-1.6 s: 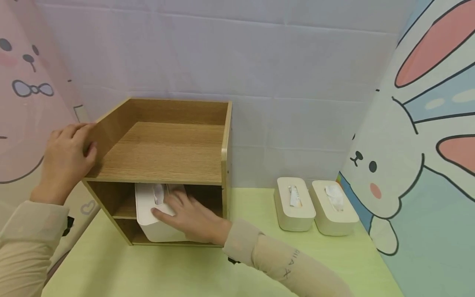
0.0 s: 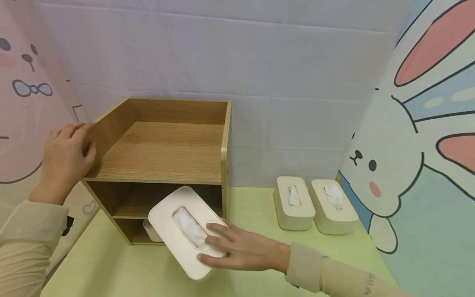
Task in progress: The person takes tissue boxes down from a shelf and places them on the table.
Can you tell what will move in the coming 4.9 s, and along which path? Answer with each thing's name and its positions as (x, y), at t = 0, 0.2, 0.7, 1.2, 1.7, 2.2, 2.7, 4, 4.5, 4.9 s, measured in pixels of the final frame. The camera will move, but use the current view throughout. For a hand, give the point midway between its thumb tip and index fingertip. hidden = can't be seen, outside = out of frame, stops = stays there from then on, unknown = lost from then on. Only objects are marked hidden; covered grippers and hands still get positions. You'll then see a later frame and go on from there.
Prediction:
cream tissue box: (189, 232) (195, 234) (210, 243) (225, 251) (243, 259) (252, 254) (261, 243) (259, 212) (257, 204) (256, 200)
right hand: (211, 252) (218, 255) (235, 263) (251, 271) (270, 282) (276, 272) (281, 262) (266, 225) (260, 218) (258, 214)

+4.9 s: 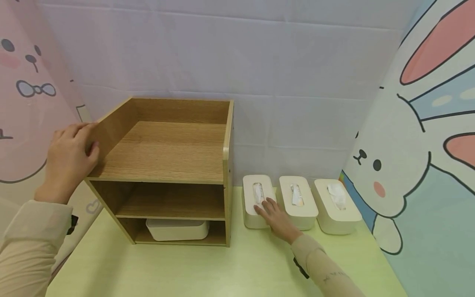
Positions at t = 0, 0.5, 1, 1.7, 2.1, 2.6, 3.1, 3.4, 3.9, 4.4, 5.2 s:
right hand: (261, 214) (256, 213) (249, 214) (233, 240) (218, 251) (209, 256) (194, 247) (190, 241) (190, 230) stops

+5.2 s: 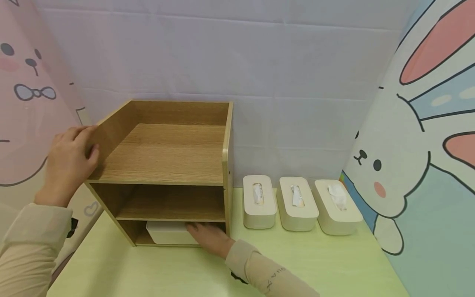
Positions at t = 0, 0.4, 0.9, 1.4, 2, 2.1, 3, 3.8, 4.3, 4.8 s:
cream tissue box: (177, 233) (178, 234) (179, 237) (181, 241) (184, 249) (185, 251) (200, 266) (228, 266) (252, 266) (266, 256)
right hand: (191, 233) (193, 233) (194, 239) (198, 245) (206, 255) (207, 258) (220, 274) (244, 281) (267, 289) (283, 269)

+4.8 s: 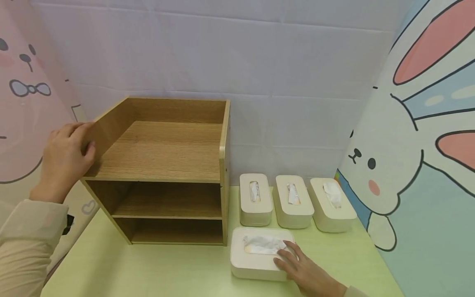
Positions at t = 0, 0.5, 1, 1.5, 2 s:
cream tissue box: (263, 253) (269, 244) (270, 239) (268, 237) (268, 235)
right hand: (279, 266) (283, 257) (285, 251) (283, 248) (284, 246)

